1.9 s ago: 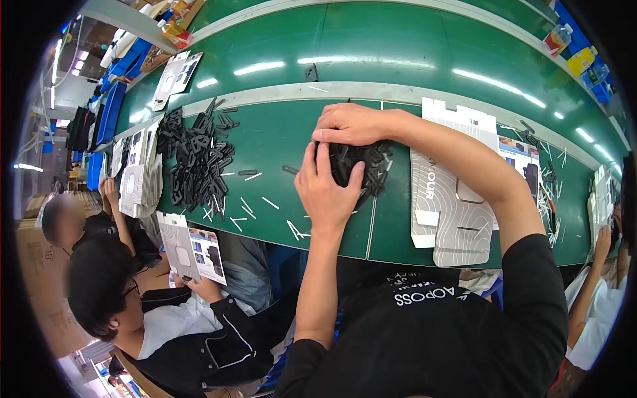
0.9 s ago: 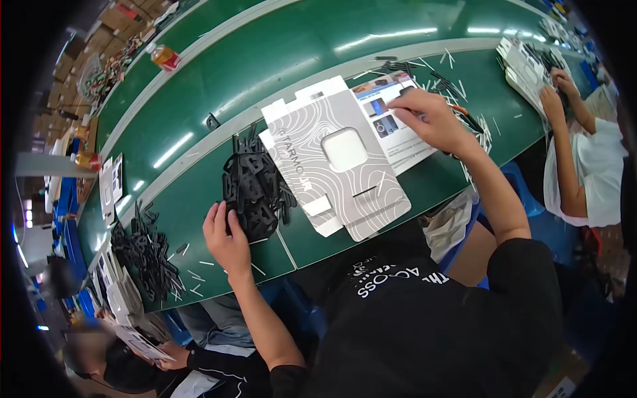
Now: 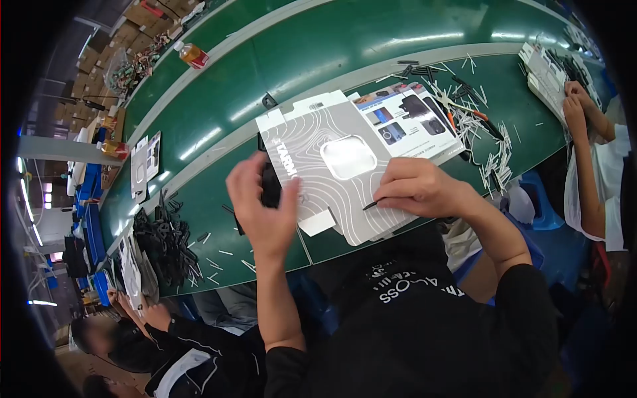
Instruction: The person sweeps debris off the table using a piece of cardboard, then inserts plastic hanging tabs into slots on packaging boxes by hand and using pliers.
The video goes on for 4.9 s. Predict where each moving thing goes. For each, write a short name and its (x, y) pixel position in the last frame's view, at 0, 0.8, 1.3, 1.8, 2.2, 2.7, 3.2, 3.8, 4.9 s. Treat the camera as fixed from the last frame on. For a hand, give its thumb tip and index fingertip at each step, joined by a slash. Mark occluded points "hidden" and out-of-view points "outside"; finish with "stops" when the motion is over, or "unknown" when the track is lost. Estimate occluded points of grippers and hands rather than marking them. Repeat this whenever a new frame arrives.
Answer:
flat grey printed packaging box: (359, 151) (321, 34) (282, 52) stops
flat grey printed packaging box: hidden (378, 162) (378, 162) (378, 162) (372, 157) (352, 153) (351, 150) (366, 144) (370, 142)
black plastic hanging tab: (269, 100) (269, 100) (269, 100) (319, 67) (301, 254) (333, 211) (342, 206) (332, 199) (345, 196)
left hand: (301, 177)/(289, 163) (256, 94)/(255, 82) (285, 82)/(296, 70) (309, 76)/(315, 68) (295, 244)/(297, 240) (347, 206)/(352, 204) (349, 220)/(340, 208) (255, 242)/(250, 236) (305, 206)/(303, 208)
right hand: (385, 201)/(384, 199) (426, 195)/(424, 179) (409, 228)/(402, 203) (407, 219)/(394, 198) (401, 206)/(393, 194) (374, 209)/(365, 195) (374, 211)/(367, 198) (371, 192)/(365, 191) (382, 190)/(376, 187)

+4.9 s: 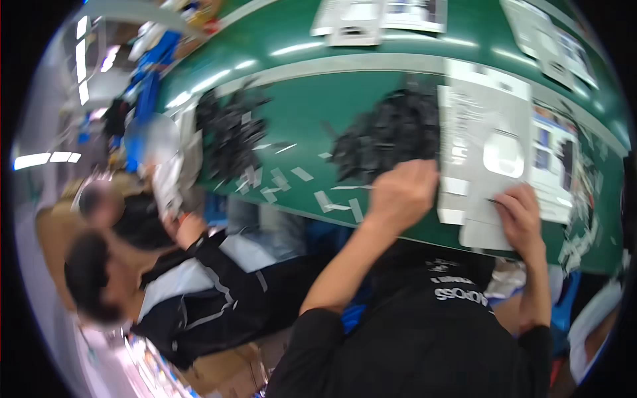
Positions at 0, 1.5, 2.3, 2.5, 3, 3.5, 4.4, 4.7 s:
left hand: (427, 173)/(426, 175) (483, 209)/(489, 194) (488, 202)/(496, 193) (488, 205)/(496, 195) (487, 206)/(493, 198) (486, 210)/(491, 203) (484, 203)/(490, 195) (484, 203)/(490, 196)
right hand: (502, 205)/(500, 200) (507, 206)/(507, 186) (507, 210)/(510, 187) (507, 209)/(510, 190) (504, 210)/(508, 205) (507, 210)/(511, 207) (503, 210)/(507, 200) (510, 209)/(516, 198)

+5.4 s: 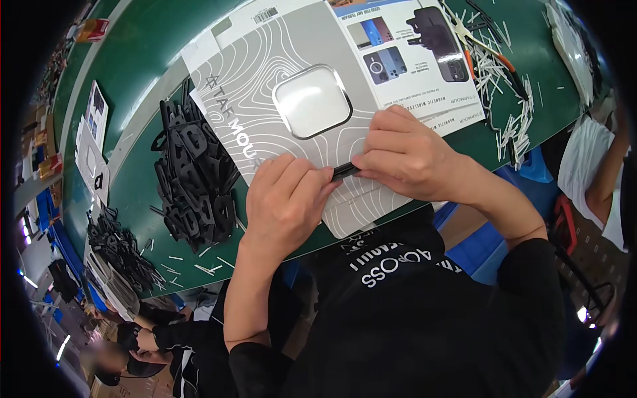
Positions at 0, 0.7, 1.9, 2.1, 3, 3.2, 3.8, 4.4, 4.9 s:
flat grey printed packaging box: (330, 93) (341, 67) (311, 100) (307, 97) (349, 91) (345, 96) (361, 87) (417, 79) (398, 80)
orange-handled pliers: (485, 55) (485, 55) (485, 55) (485, 55) (446, 198) (433, 192) (428, 176) (429, 187) (429, 187)
black plastic retaining strip: (344, 171) (365, 144) (362, 160) (362, 160) (360, 148) (366, 153) (376, 148) (384, 146) (383, 150)
left hand: (328, 178)/(326, 177) (351, 153)/(348, 158) (355, 173)/(363, 164) (350, 168)/(356, 159) (349, 160)/(354, 152) (355, 163)/(361, 157) (368, 158)/(371, 147) (381, 140)/(376, 130) (383, 144)/(377, 133)
right hand: (368, 165)/(364, 162) (389, 139)/(387, 135) (525, 76)/(525, 53) (511, 77)/(529, 45) (457, 234)/(435, 200) (444, 231)/(427, 193) (444, 210)/(434, 173) (455, 222)/(446, 205) (451, 224)/(450, 212)

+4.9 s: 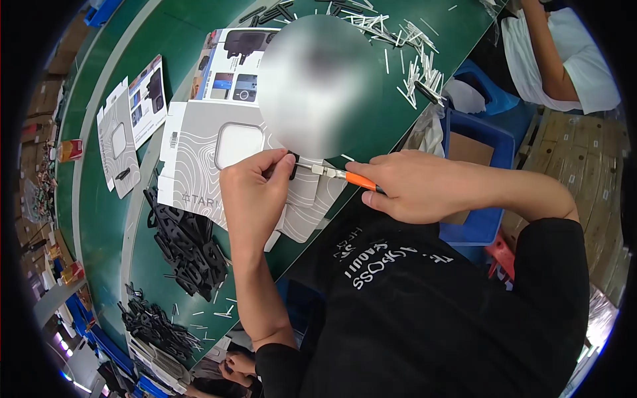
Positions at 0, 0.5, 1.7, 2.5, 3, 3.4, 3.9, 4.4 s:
flat grey printed packaging box: (242, 124) (226, 133) (86, 168) (88, 246) stops
flat grey printed box with black hang tab: (126, 131) (126, 131) (173, 51) outside stops
orange-handled pliers: (346, 176) (395, 160) hidden (398, 8) stops
black plastic retaining strip: (293, 166) (295, 156) (117, 183) hidden hidden hidden hidden hidden
left hand: (287, 162)/(284, 155) (297, 171)/(290, 161) (116, 187)/(114, 182) (187, 289)/(180, 286) (191, 292)/(181, 285) (189, 302)/(186, 301) (185, 293)/(187, 291) (185, 292)/(187, 294)
right hand: (375, 199)/(377, 188) (433, 177)/(407, 161) (199, 37)/(180, 27) (318, 222)/(275, 204) (330, 210)/(298, 200) (327, 199)/(300, 206) (316, 214)/(295, 208) (386, 43)/(381, 25)

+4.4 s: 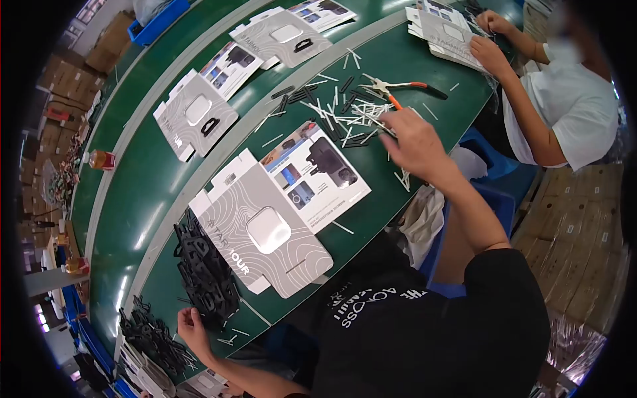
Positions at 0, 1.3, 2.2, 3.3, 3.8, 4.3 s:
bent metal rod: hidden (225, 331) (221, 388) (215, 391) (218, 390) (212, 394)
left hand: (195, 310)/(196, 312) (232, 336)/(237, 336) (227, 381)/(225, 375) (223, 383)/(218, 383) (224, 382)/(219, 379) (218, 384)/(214, 379)
right hand: (387, 138)/(384, 124) (248, 301)/(241, 293) (281, 260)/(277, 257) (281, 266)/(276, 263) unknown

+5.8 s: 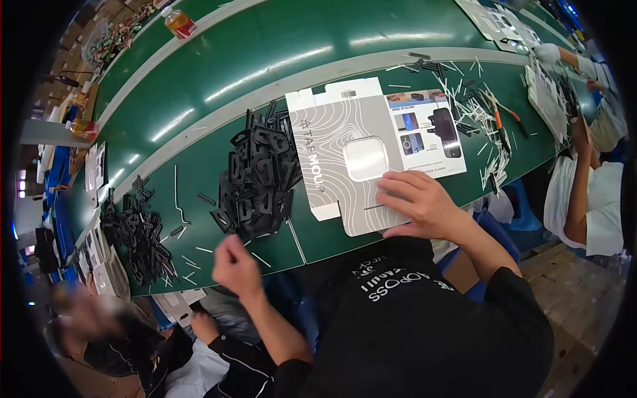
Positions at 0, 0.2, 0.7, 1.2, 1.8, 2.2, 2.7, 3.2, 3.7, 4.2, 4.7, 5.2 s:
flat grey printed packaging box: (379, 153) (379, 153) (379, 153) (376, 152) (373, 151) (368, 145) (367, 134) (365, 134) (372, 138) stops
black plastic hanging tab: hidden hidden (252, 213) (238, 243) (368, 206) (360, 200) hidden hidden hidden (377, 190) hidden hidden
black plastic retaining strip: hidden hidden hidden hidden hidden hidden (427, 55) (420, 50) (443, 86) (386, 217) (376, 190) (376, 195)
left hand: (231, 237)/(230, 238) (272, 235)/(272, 236) (261, 201)/(253, 195) (252, 221)/(248, 216) (350, 224)/(356, 217) (348, 216)/(336, 198) (400, 229)/(396, 223) (418, 52)/(412, 50) (436, 93)/(435, 90) (384, 226)/(383, 217) (367, 201)/(366, 191) (372, 204)/(370, 195)
right hand: (388, 226)/(382, 195) (397, 223)/(393, 194) (394, 216)/(387, 201) (396, 213)/(387, 203) (393, 221)/(385, 210) (391, 216)/(382, 199) (381, 188)/(380, 187) (383, 192)/(381, 191) (391, 188)/(385, 183) (397, 215)/(402, 222) (393, 186)/(388, 182) (391, 195)/(387, 190)

